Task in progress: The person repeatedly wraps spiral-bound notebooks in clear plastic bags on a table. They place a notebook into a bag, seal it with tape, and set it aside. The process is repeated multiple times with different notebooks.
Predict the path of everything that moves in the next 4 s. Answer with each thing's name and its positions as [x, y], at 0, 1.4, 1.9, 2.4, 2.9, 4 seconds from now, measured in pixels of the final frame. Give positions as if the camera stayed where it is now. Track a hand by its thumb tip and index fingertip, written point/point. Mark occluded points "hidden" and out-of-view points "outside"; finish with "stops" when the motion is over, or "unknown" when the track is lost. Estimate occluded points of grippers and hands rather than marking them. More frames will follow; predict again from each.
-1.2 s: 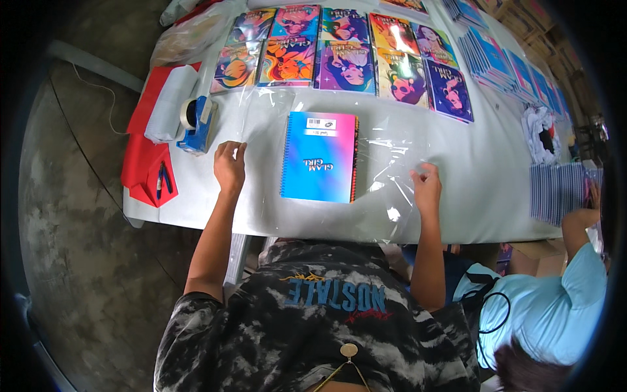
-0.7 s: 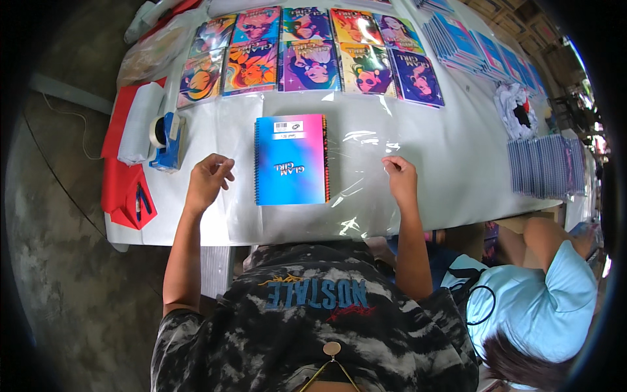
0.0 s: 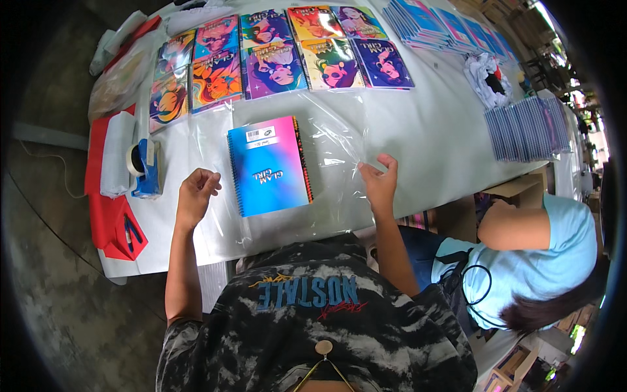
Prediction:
left hand: [219, 174]/[216, 181] [267, 167]/[264, 169] [257, 179]/[246, 176] [268, 169]/[259, 163] [264, 165]/[262, 162] [266, 167]/[264, 167]
right hand: [364, 165]/[378, 154] [277, 162]/[283, 163] [277, 162]/[286, 169] [278, 158]/[289, 164] [271, 156]/[286, 163] [271, 151]/[284, 160]

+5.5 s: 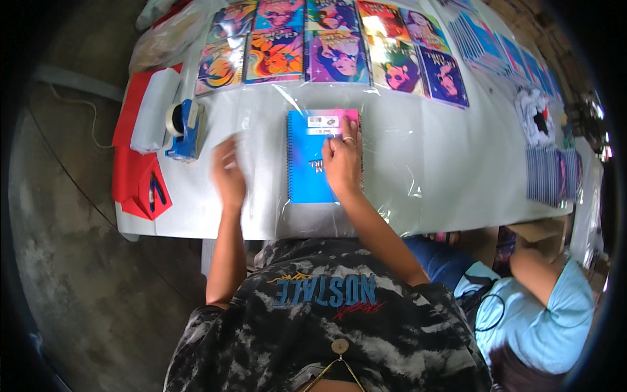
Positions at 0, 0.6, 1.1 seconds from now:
left hand: [236, 153]/[234, 139] [324, 151]/[316, 120] [312, 72]/[305, 80]
right hand: [326, 142]/[332, 149] [314, 157]/[320, 156] [312, 156]/[320, 159]

